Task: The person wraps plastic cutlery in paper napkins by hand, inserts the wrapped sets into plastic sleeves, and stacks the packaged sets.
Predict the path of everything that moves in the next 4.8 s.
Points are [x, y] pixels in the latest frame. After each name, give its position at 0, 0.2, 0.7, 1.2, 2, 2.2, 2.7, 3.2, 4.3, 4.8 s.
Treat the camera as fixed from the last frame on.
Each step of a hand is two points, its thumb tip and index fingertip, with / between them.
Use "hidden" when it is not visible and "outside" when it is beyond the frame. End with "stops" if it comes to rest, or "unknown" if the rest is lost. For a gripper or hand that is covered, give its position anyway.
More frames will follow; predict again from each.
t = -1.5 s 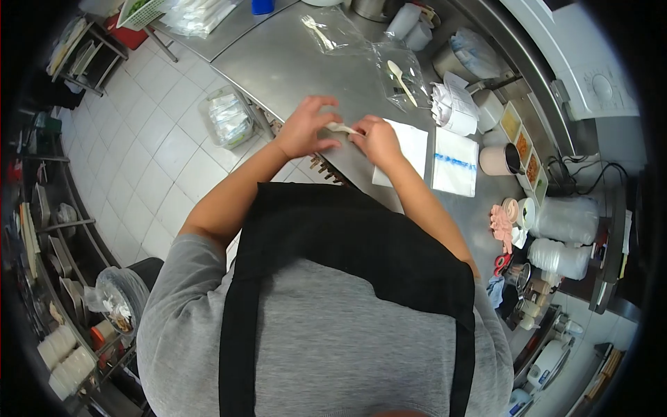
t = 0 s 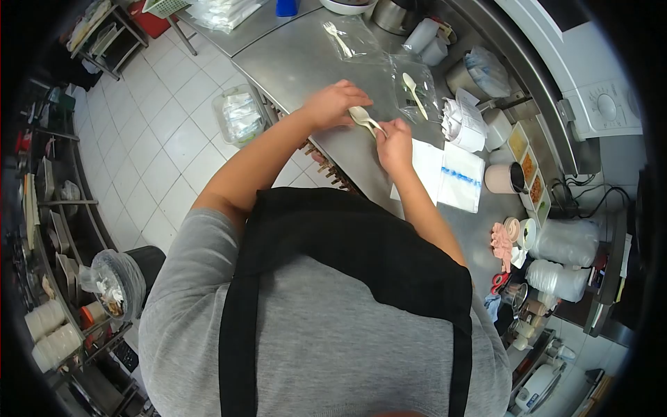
cream plastic fork: [367, 124] [366, 123] [363, 122] [363, 122] [440, 165] [440, 165] [438, 160] [433, 159] [425, 145] [413, 187]
cream plastic spoon: [368, 120] [366, 121] [359, 123] [362, 121] [452, 142] [465, 153] [464, 180] [449, 146] [423, 143] [411, 185]
white paper napkin: [422, 169] [422, 169] [422, 169] [427, 171] [397, 182] [393, 183] [393, 183] [393, 183] [393, 183] [392, 196]
left hand: [350, 124]/[371, 103] [348, 124]/[367, 111] [368, 191]/[376, 183] [378, 202]/[395, 190] [373, 197]/[391, 189] [421, 154]/[438, 153] [418, 148]/[426, 145] [416, 147]/[425, 144] [360, 204]/[385, 199] [360, 209]/[384, 208]
right hand: [377, 130]/[379, 125] [373, 135]/[375, 129] [370, 135]/[374, 132] [372, 136]/[375, 134] [451, 159]/[457, 158] [461, 169]/[466, 169] [463, 192]/[468, 191] [453, 163]/[456, 160] [432, 159]/[435, 157] [420, 198]/[419, 196]

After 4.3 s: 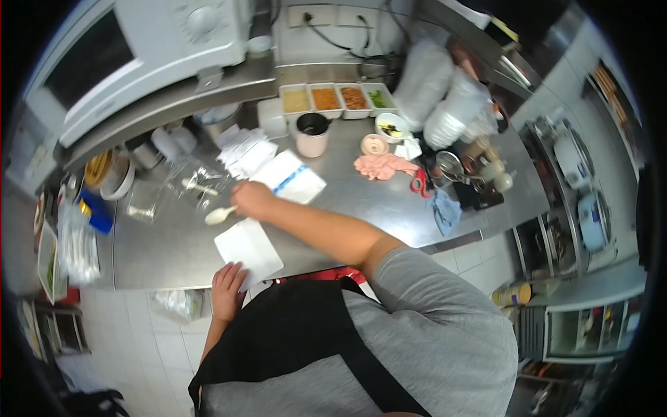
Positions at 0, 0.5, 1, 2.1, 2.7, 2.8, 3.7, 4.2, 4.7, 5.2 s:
cream plastic fork: [225, 214] [252, 243] [249, 235] hidden hidden hidden hidden hidden hidden hidden
cream plastic spoon: [223, 214] [250, 244] [246, 234] hidden hidden hidden hidden hidden hidden hidden
white paper napkin: [249, 251] [257, 260] [257, 257] [251, 239] [260, 245] [274, 236] [378, 212] [380, 211] [369, 189] [268, 194]
clear plastic sleeve with blue print: hidden hidden hidden hidden hidden hidden [299, 180] [294, 184] [265, 203] [237, 213]
left hand: [243, 292]/[246, 273] [244, 296]/[250, 281] [244, 291]/[245, 281] [231, 244]/[225, 239] [242, 242]/[237, 235] [253, 229]/[247, 222] [359, 178]/[360, 159] [293, 198]/[289, 197] [236, 207]/[231, 209] [216, 213]/[218, 211]
right hand: [241, 212]/[241, 208] [266, 242]/[266, 240] [264, 235]/[263, 230] [253, 236]/[258, 227] [266, 240]/[246, 222] [287, 234]/[268, 218] [392, 221]/[388, 212] [391, 221]/[383, 213] [379, 199]/[366, 192] [268, 209]/[267, 197]

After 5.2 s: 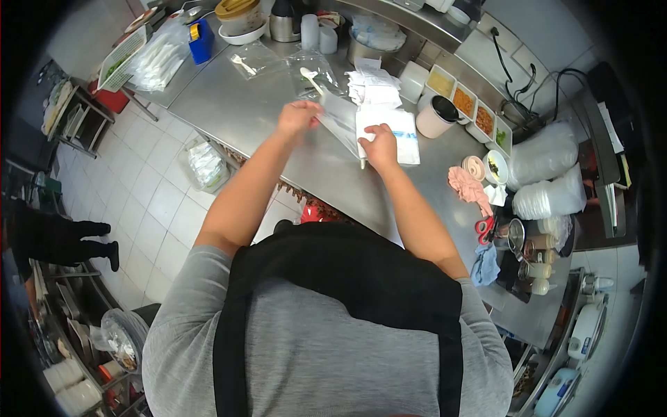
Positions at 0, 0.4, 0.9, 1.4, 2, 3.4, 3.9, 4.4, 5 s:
white paper napkin: [367, 132] [377, 134] [379, 176] [385, 179] [392, 195] [340, 171] [259, 118] [222, 122] [211, 115]
clear plastic sleeve with blue print: [338, 120] [321, 83] [334, 144] [343, 162] [375, 132] [362, 178] [275, 110] [225, 108] [219, 100]
left hand: [318, 108]/[320, 108] [340, 69]/[338, 67] [349, 139]/[346, 136] [350, 153]/[360, 151] [386, 176]/[412, 160] [334, 162]/[338, 153] [247, 103]/[244, 103] [213, 118]/[218, 102] [204, 118]/[209, 98]
right hand: [361, 141]/[367, 131] [373, 133]/[381, 129] [385, 157]/[385, 161] [392, 159]/[393, 162] [393, 188]/[393, 171] [352, 193]/[337, 175] [346, 142]/[360, 119] [247, 132]/[251, 107] [267, 103]/[286, 92]

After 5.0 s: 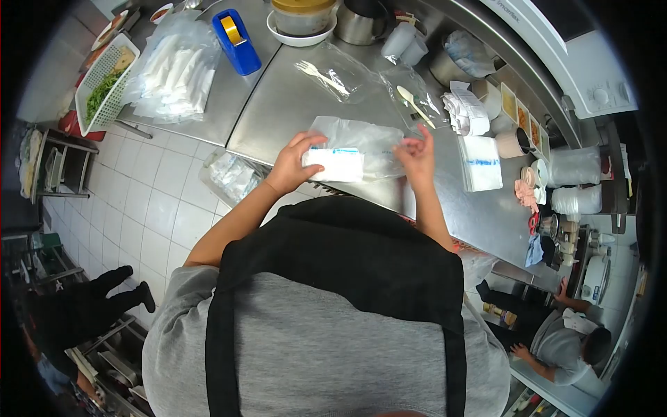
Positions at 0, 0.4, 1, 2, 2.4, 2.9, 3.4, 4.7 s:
white paper napkin: [333, 165] [306, 155] [158, 43] hidden hidden hidden hidden hidden
clear plastic sleeve with blue print: [354, 151] [328, 146] [163, 34] hidden hidden hidden hidden hidden
left hand: [320, 168]/[324, 141] [288, 158]/[295, 129] [145, 66]/[139, 70] unknown
right hand: [398, 146]/[411, 130] [377, 135]/[378, 125] [412, 119]/[414, 116] unknown

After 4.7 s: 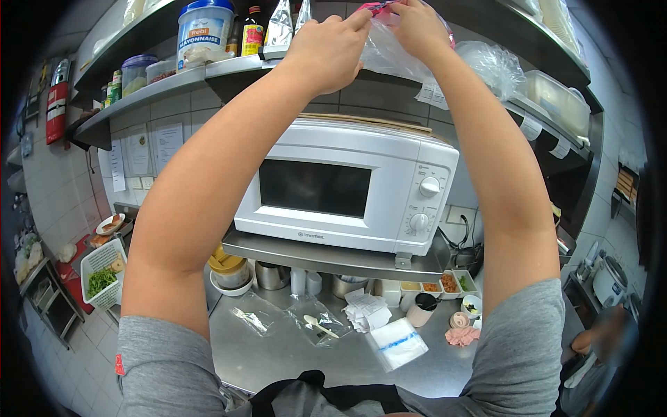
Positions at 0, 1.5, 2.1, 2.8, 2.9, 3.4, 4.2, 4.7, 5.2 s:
pink and clear plastic napkin bag: [396, 44] [390, 51] [412, 62] hidden hidden hidden hidden hidden hidden
white paper napkin: hidden hidden [343, 360] [313, 365] [313, 367] stops
cream plastic spoon: [320, 326] [320, 326] [320, 326] [320, 326] [320, 326] [321, 325] [322, 325] [357, 360] [353, 357]
left hand: [354, 58]/[358, 27] [351, 69]/[353, 38] [359, 376]/[384, 303] [313, 392]/[319, 380] [313, 401]/[320, 384] [284, 344]/[286, 332] [304, 337]/[305, 323] [301, 332]/[303, 319] [236, 319]/[236, 306]
right hand: [393, 19]/[390, 7] [430, 7]/outside [385, 350]/[378, 337] [355, 377]/[347, 372] [355, 372]/[348, 369] [331, 336]/[334, 331] [334, 340]/[338, 338] [369, 375]/[372, 376] [271, 327]/[270, 324]

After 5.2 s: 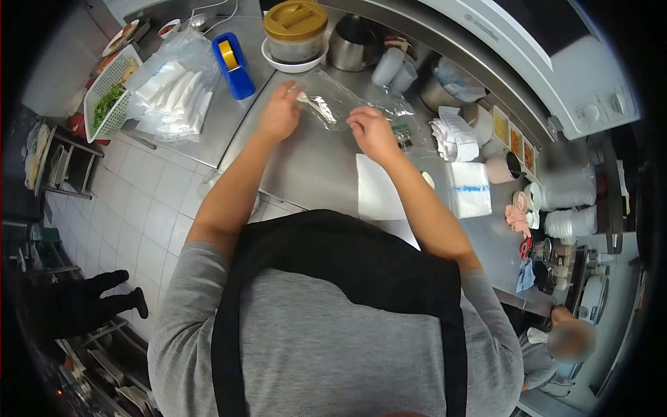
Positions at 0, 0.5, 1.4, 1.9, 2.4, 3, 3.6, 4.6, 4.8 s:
white paper napkin: [377, 189] [377, 189] [377, 189] [377, 189] [372, 208] [372, 207] [375, 189] [486, 252] [486, 254]
cream plastic spoon: [428, 181] [428, 181] [428, 181] [427, 193] [379, 202] [373, 203] hidden hidden hidden
cream plastic fork: [316, 107] [319, 107] [437, 194] [427, 193] [380, 201] [373, 203] hidden hidden hidden
left hand: [297, 105]/[301, 87] [307, 111]/[306, 91] [343, 153]/[348, 120] [367, 240]/[381, 220] [357, 241]/[366, 234] [358, 239]/[367, 233] [372, 183]/[370, 176] [474, 203]/[476, 197] [471, 198]/[474, 195]
right hand: [353, 123]/[351, 118] [331, 118]/[331, 111] [446, 218]/[447, 213] [430, 210]/[435, 206] [394, 214]/[394, 206] [386, 214]/[388, 207] [393, 197]/[397, 190] [499, 260]/[499, 251] [501, 262]/[501, 254]

